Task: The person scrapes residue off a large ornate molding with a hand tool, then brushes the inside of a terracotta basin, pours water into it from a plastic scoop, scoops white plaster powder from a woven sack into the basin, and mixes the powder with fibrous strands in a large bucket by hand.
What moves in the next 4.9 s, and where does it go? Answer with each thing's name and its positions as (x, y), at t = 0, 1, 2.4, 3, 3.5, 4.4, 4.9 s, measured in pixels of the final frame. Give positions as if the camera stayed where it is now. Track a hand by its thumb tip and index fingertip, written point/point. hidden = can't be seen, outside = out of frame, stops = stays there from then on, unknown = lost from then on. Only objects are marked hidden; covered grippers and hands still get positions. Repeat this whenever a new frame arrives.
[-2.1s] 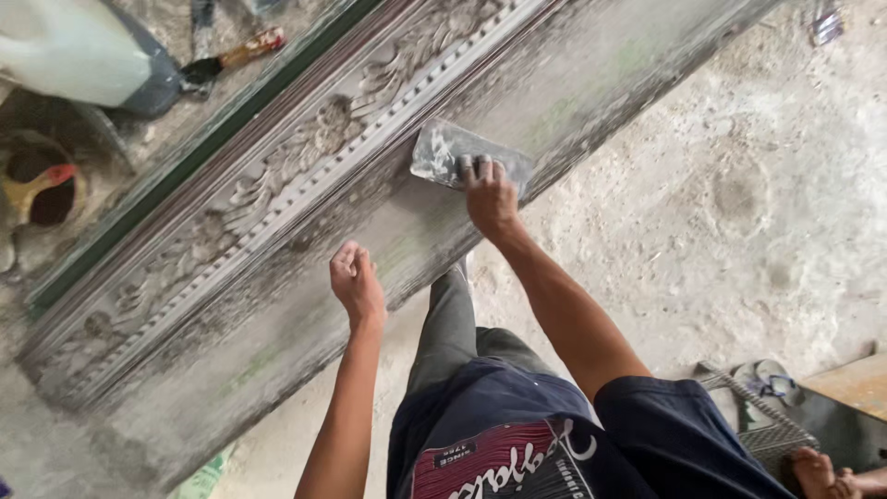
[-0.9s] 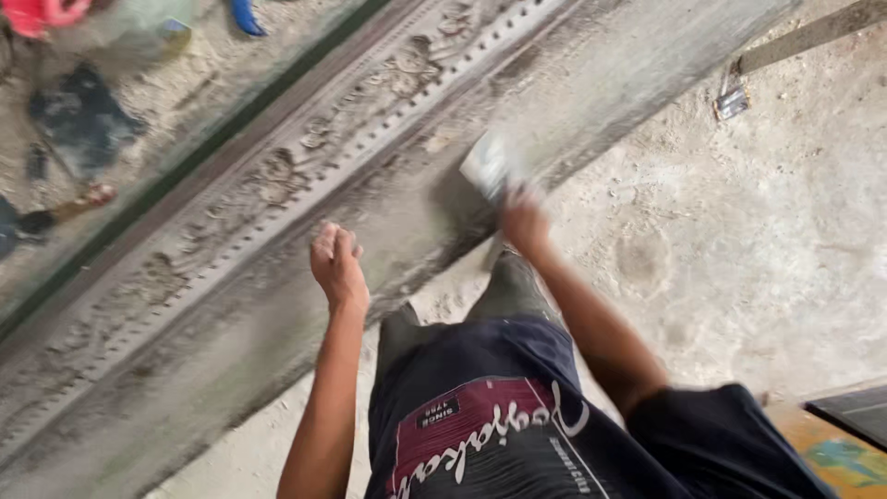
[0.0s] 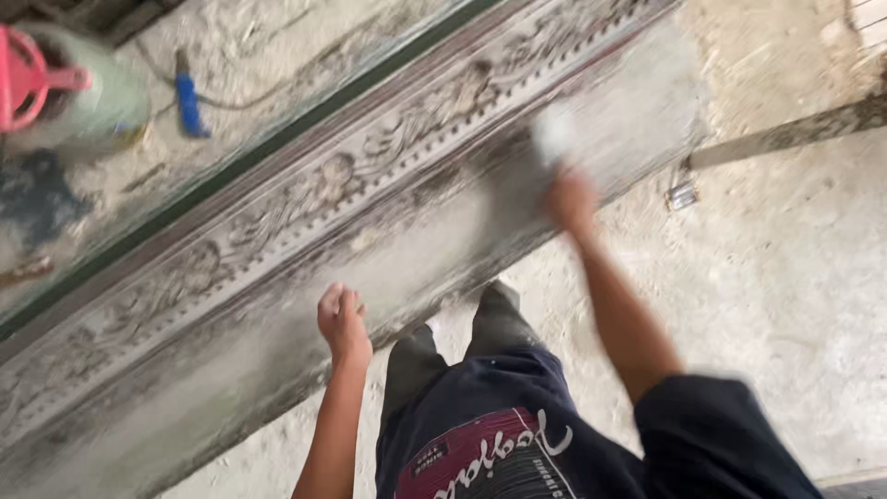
wide flat metal scraper: (554, 137) (457, 115) (248, 93) stops
long ornate cornice mold: (333, 183) (333, 183) (5, 333) (176, 366) (152, 469) (202, 417) (207, 410)
left hand: (348, 285)/(338, 278) (328, 284)/(336, 292) (116, 331)/(56, 375) (105, 451)/(77, 455) (134, 474)/(121, 459) (163, 378)/(151, 373) (154, 385)/(137, 397)
right hand: (550, 167)/(558, 152) (486, 105)/(479, 97) (223, 233)/(231, 177) (307, 325)/(323, 277) (307, 372)/(347, 343) (304, 303)/(327, 253) (309, 294)/(332, 251)

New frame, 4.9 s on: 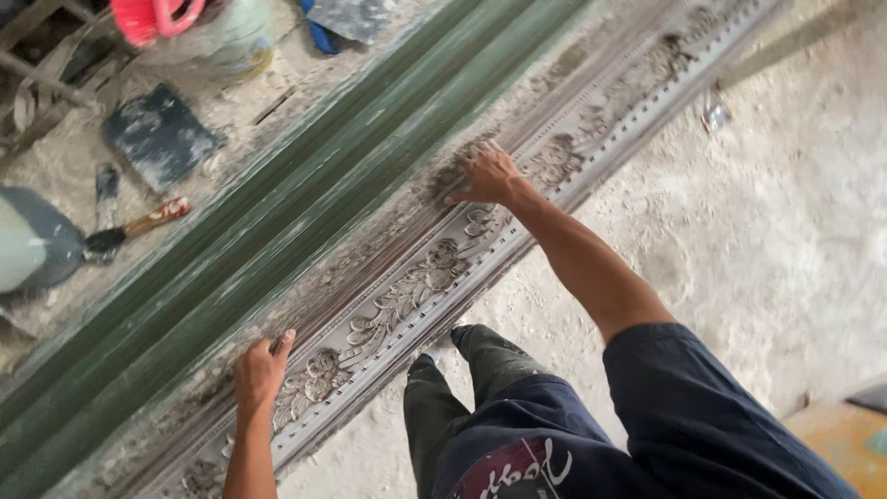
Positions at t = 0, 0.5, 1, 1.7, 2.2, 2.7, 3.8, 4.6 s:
long ornate cornice mold: (416, 284) (310, 335) (230, 421) (247, 460) (258, 453) (192, 455) outside outside
left hand: (294, 329)/(273, 349) (228, 452)/(229, 456) outside outside outside outside outside outside
right hand: (445, 197)/(455, 154) (400, 259)/(402, 230) (308, 382)/(309, 364) (286, 412)/(312, 369) (291, 414)/(312, 373) (297, 390)/(315, 349) outside outside

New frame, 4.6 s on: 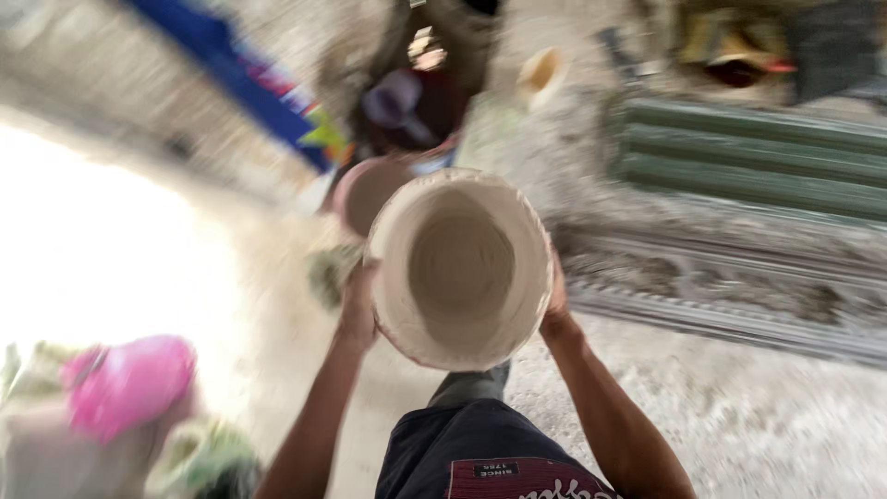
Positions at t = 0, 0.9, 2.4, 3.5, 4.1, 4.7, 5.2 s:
terracotta-colored plastic basin: (459, 269) (359, 356) (340, 342) (335, 320) (347, 341) (525, 238) hidden
pale green woven sack: (330, 277) (330, 277) (330, 277) (330, 277) (330, 277) (330, 277) (347, 296)
left hand: (360, 267)/(375, 251) (265, 316)/(311, 301) (213, 310)/(226, 273) (306, 288)/(314, 285) (289, 340)/(297, 336) (318, 298)/(315, 297) (323, 282)/(318, 269)
right hand: (549, 246)/(530, 229) (454, 356)/(450, 330) (405, 397)/(393, 363) (369, 343)/(341, 354) (397, 385)/(392, 380) (524, 278)/(534, 280) (359, 293)/(378, 290)

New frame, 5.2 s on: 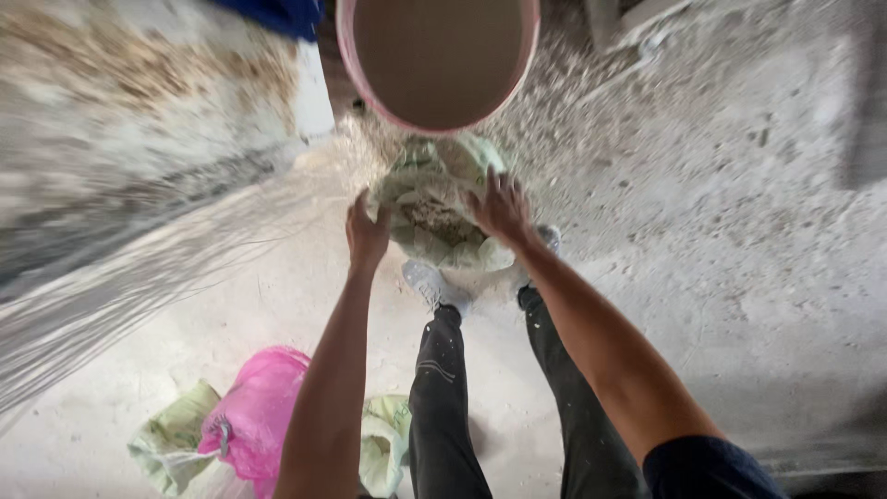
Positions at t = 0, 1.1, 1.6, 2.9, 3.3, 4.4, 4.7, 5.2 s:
pale green woven sack: (441, 205) (452, 230) (444, 213) (460, 229) stops
left hand: (386, 201)/(365, 186) (407, 249)/(393, 245) (385, 225)/(374, 227) (447, 324)/(449, 302) (573, 329)/(564, 306) outside/(733, 2) (794, 28)/(708, 24) outside/(812, 100)
right hand: (460, 191)/(481, 168) (513, 242)/(528, 219) (515, 217)/(520, 205) outside outside outside unknown

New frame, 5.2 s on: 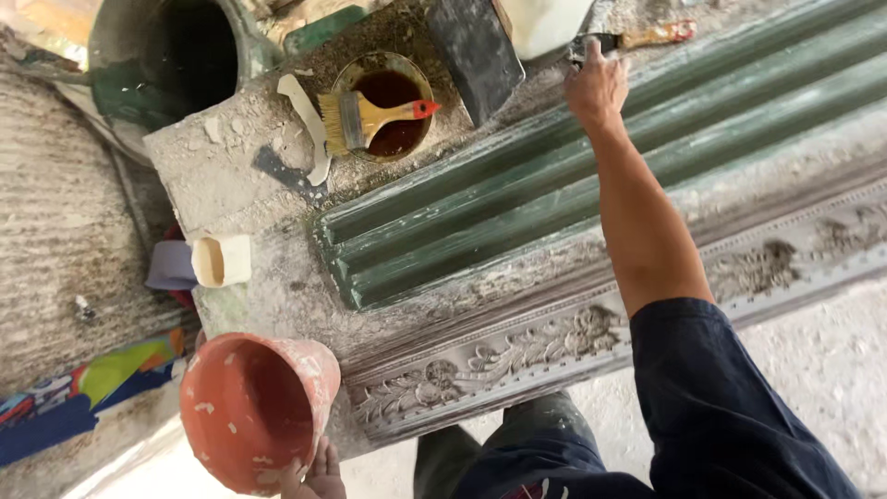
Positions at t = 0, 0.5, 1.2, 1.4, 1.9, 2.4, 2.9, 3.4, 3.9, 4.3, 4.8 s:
terracotta-colored plastic basin: (261, 410) (263, 408) (208, 394) (143, 427) (129, 455) (106, 473) outside (201, 432) (228, 414) (229, 424) (285, 411)
narrow putty knife: (599, 17) outside (516, 191) (353, 369) (302, 422) (306, 413) (228, 350) (324, 395) (296, 399) (275, 403) (247, 407)
left hand: (290, 453)/(295, 438) (293, 453)/(298, 442) (233, 457)/(239, 443) (179, 489)/(182, 476) outside outside outside (204, 484)/(153, 470) (210, 454)/(172, 419) (208, 461)/(166, 427) (227, 453)/(230, 419)
right hand: (567, 62)/(590, 37) outside (503, 233)/(503, 219) (376, 382)/(366, 354) (319, 435)/(318, 413) (315, 411)/(343, 413) (258, 359)/(258, 348) (337, 415)/(340, 398) (269, 394)/(269, 375) (258, 395)/(261, 380) (275, 431)/(265, 405)

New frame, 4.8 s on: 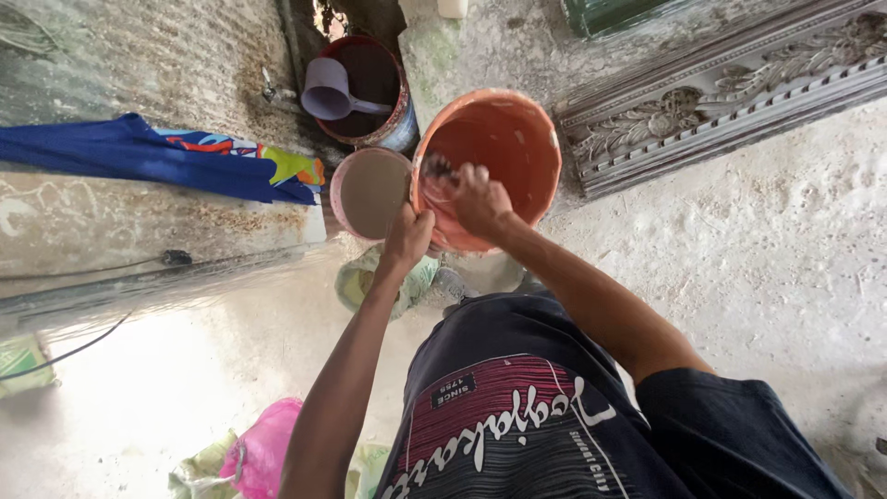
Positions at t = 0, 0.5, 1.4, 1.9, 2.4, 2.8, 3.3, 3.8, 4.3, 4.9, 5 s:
terracotta-colored plastic basin: (485, 169) (489, 167) (478, 163) (491, 170) (491, 173) (494, 174) (495, 172) (462, 154) (481, 157) (479, 165) (475, 168)
narrow putty knife: (441, 171) (444, 180) (471, 188) (489, 209) (484, 187) (480, 170) (483, 181) (500, 151) (514, 166) (500, 173) (507, 167)
left hand: (426, 208)/(421, 184) (429, 210)/(420, 178) (431, 200)/(408, 190) (417, 178)/(404, 167) (428, 200)/(409, 190) (435, 205)/(415, 197) (461, 229)/(434, 213) (457, 184)/(436, 138) (461, 197)/(452, 141) (458, 204)/(439, 142) (455, 216)/(426, 155)
right hand: (463, 203)/(450, 181) (470, 204)/(465, 190) (491, 188)/(499, 191) (502, 205)/(510, 207) (517, 203)/(514, 204) (516, 185)/(520, 187) (516, 198)/(511, 192) (505, 162)/(509, 149) (500, 190)/(501, 179) (488, 210)/(488, 198) (502, 212)/(505, 199)

